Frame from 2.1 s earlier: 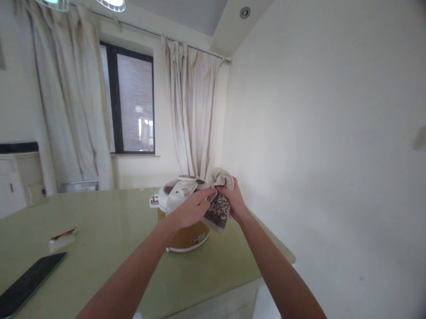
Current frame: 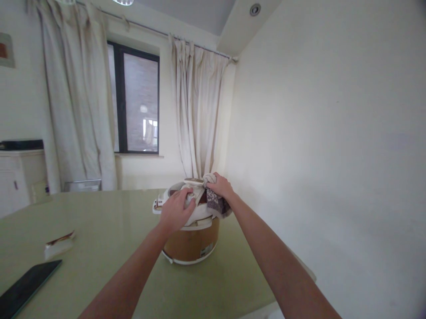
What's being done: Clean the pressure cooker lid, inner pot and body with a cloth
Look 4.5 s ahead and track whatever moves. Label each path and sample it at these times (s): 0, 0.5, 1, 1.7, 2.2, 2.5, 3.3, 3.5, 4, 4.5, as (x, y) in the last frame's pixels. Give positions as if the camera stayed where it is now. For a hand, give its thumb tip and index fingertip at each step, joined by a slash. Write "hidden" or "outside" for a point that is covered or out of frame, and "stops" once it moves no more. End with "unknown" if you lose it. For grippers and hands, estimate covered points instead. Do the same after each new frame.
beige and brown patterned cloth: (216, 198) (214, 207) (214, 199) (214, 204) (214, 201) (213, 202) (214, 204) (209, 210) (213, 205) (211, 209)
right hand: (206, 184)/(210, 178) (208, 197)/(211, 184) (206, 185)/(210, 179) (206, 187)/(213, 181) (205, 184)/(212, 182) (202, 190)/(213, 182) (206, 193)/(213, 184) (203, 196)/(211, 185) (206, 189)/(213, 182) (206, 197)/(212, 186)

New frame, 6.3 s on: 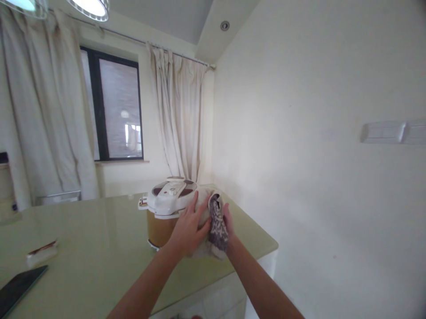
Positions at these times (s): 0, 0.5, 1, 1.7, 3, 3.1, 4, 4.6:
beige and brown patterned cloth: (214, 225) (211, 223) (217, 208) (194, 186) (195, 197) (195, 196) (192, 205) (194, 196)
left hand: (209, 217)/(211, 196) (209, 226)/(219, 206) (187, 187)/(193, 185) (177, 188)/(177, 177) stops
right hand: (208, 206)/(198, 215) (211, 208)/(197, 205) (214, 193)/(213, 189) (187, 179)/(189, 174) (187, 185)/(191, 179) (187, 184)/(191, 179) (187, 190)/(190, 183) (187, 184)/(192, 180)

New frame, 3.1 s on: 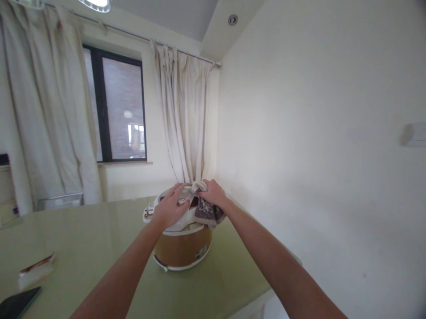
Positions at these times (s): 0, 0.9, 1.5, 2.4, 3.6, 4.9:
beige and brown patterned cloth: (205, 206) (202, 217) (203, 206) (202, 210) (204, 206) (204, 207)

